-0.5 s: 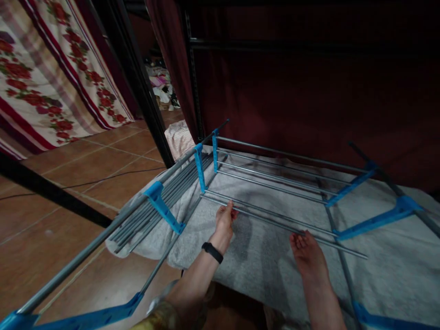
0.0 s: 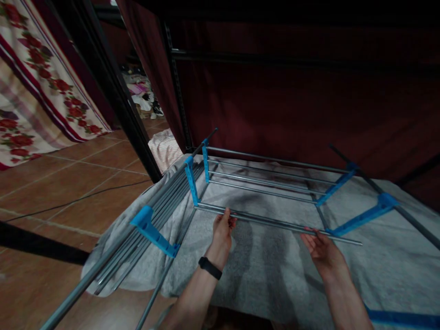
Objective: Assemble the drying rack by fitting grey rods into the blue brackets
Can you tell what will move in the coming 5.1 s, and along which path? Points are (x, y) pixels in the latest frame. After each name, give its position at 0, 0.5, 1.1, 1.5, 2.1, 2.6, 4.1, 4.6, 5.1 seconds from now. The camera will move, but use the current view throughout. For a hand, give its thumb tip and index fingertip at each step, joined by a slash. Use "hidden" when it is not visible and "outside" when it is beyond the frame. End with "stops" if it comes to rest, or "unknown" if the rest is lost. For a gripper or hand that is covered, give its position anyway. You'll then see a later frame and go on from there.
grey metal rod: (265, 222) (259, 219) (245, 219) (252, 222) (250, 222) (247, 223) (250, 223) (259, 222) (265, 220)
left hand: (231, 207)/(230, 215) (239, 210)/(238, 215) (257, 230)/(265, 221) (248, 227)/(255, 220) (249, 226)/(253, 221) (248, 226)/(249, 223) (249, 227)/(251, 223) (241, 221)/(243, 219) (228, 211)/(229, 207)
right hand: (314, 233)/(315, 230) (306, 226)/(308, 228) (295, 222)/(297, 224) (302, 222)/(304, 222) (327, 224)/(324, 221) (333, 227)/(331, 224) (287, 223)/(289, 224) (298, 227)/(301, 227) (305, 229)/(308, 228)

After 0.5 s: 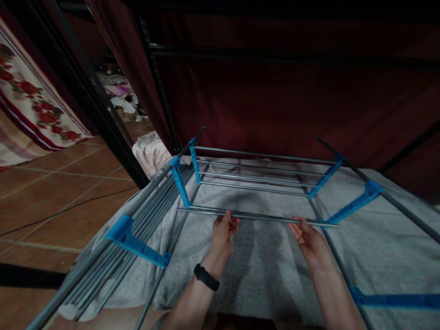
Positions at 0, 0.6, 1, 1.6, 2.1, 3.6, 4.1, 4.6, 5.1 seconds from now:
grey metal rod: (253, 217) (239, 219) (247, 221) (245, 222) (242, 222) (244, 223) (253, 221) (260, 218) (262, 218)
left hand: (232, 210)/(231, 216) (252, 229)/(260, 219) (243, 227)/(250, 219) (244, 226)/(248, 220) (242, 226)/(244, 223) (244, 226)/(246, 223) (236, 222)/(237, 219) (221, 212)/(222, 208) (212, 206)/(200, 194)
right hand: (300, 220)/(302, 222) (289, 217)/(292, 219) (296, 216)/(298, 216) (320, 216)/(317, 213) (326, 219)/(324, 216) (281, 219)/(284, 219) (293, 222)/(296, 222) (299, 223)/(302, 222) (301, 224)/(304, 223)

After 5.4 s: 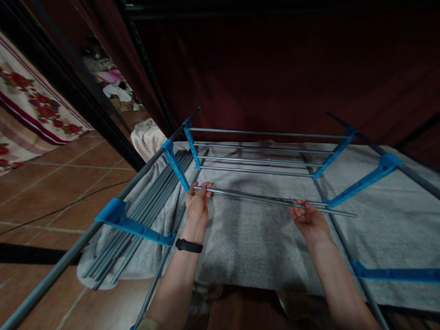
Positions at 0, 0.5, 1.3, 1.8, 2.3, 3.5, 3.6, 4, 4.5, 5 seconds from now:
grey metal rod: (260, 199) (259, 200) (251, 199) (252, 198) (237, 188) (210, 174) (211, 171) (217, 163) (232, 149) (240, 140)
left hand: (205, 188)/(198, 184) (207, 188)/(205, 186) (221, 190)/(218, 190) (226, 188)/(223, 188) (252, 189)/(248, 188) (220, 175)/(215, 168) (225, 176)/(221, 169) (241, 183)/(235, 174) (258, 196)/(251, 184) (257, 199)/(255, 185)
right hand: (301, 205)/(304, 202) (298, 205)/(301, 202) (288, 204)/(290, 199) (298, 208)/(300, 202) (289, 203)/(289, 200) (270, 210)/(272, 208) (268, 211)/(268, 209) (261, 212)/(260, 211) unknown

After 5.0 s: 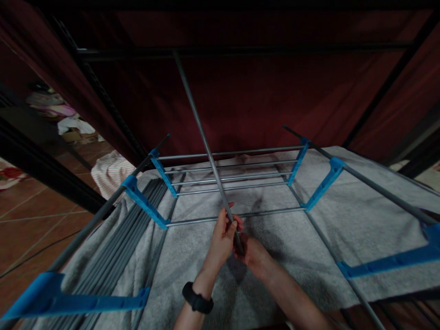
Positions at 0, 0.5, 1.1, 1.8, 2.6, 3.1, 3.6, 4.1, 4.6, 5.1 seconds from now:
grey metal rod: (212, 163) (235, 144) (247, 177) (236, 219) (234, 221) (232, 222) (231, 222) (232, 220) (235, 222) (243, 222)
left hand: (238, 222)/(234, 207) (229, 217)/(229, 212) (209, 228)/(208, 227) (198, 237)/(197, 236) (201, 235)/(202, 233) (202, 235)/(201, 231) (203, 232)/(201, 230) (206, 229)/(203, 229) (213, 228)/(220, 223) (216, 227)/(225, 225)
right hand: (236, 235)/(234, 238) (245, 229)/(243, 228) (265, 212)/(264, 209) (282, 200)/(282, 198) (285, 205)/(286, 203) (294, 203)/(294, 203) (301, 205)/(299, 203) (303, 206)/(302, 205) (299, 211)/(300, 208) (292, 213)/(292, 210)

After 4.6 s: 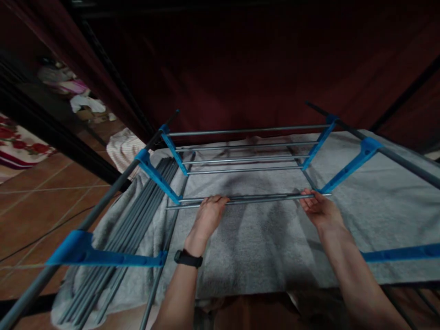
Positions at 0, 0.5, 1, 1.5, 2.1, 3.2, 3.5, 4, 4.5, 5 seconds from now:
left hand: (223, 206)/(230, 202) (225, 205)/(234, 204) (220, 205)/(229, 202) (211, 203)/(219, 203) (214, 204)/(222, 204) (220, 205)/(228, 202) (219, 207)/(229, 202) (225, 206)/(230, 204) (225, 206)/(229, 201) (228, 204)/(229, 201)
right hand: (312, 196)/(314, 192) (304, 197)/(305, 194) (296, 198)/(297, 194) (296, 198)/(297, 194) (297, 199)/(298, 194) (299, 197)/(300, 194) (301, 195)/(302, 193) (299, 195)/(301, 193) (298, 194)/(302, 192) (303, 192)/(306, 190)

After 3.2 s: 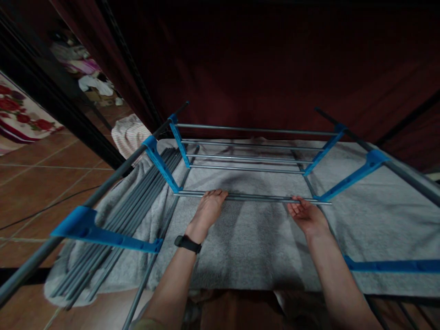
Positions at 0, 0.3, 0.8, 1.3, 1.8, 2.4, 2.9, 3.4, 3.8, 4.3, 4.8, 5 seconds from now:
grey metal rod: (249, 199) (249, 199) (244, 200) (238, 198) (240, 197) (238, 197) (237, 196) (241, 199) (249, 199) stops
left hand: (219, 200)/(228, 198) (218, 201)/(228, 198) (225, 201)/(229, 200) (224, 201)/(228, 197) (228, 199)/(229, 197) (225, 199)/(227, 195) (227, 199)/(230, 197) (224, 201)/(227, 199) (229, 201)/(232, 200) (220, 200)/(226, 198) stops
right hand: (298, 201)/(300, 198) (300, 200)/(301, 197) (298, 200)/(301, 197) (297, 198)/(301, 196) (303, 197)/(306, 195) (312, 198)/(311, 195) (307, 196)/(307, 195) (308, 198)/(311, 197) (297, 200)/(299, 197) (305, 201)/(307, 200) (295, 200)/(298, 198) (296, 200)/(298, 198)

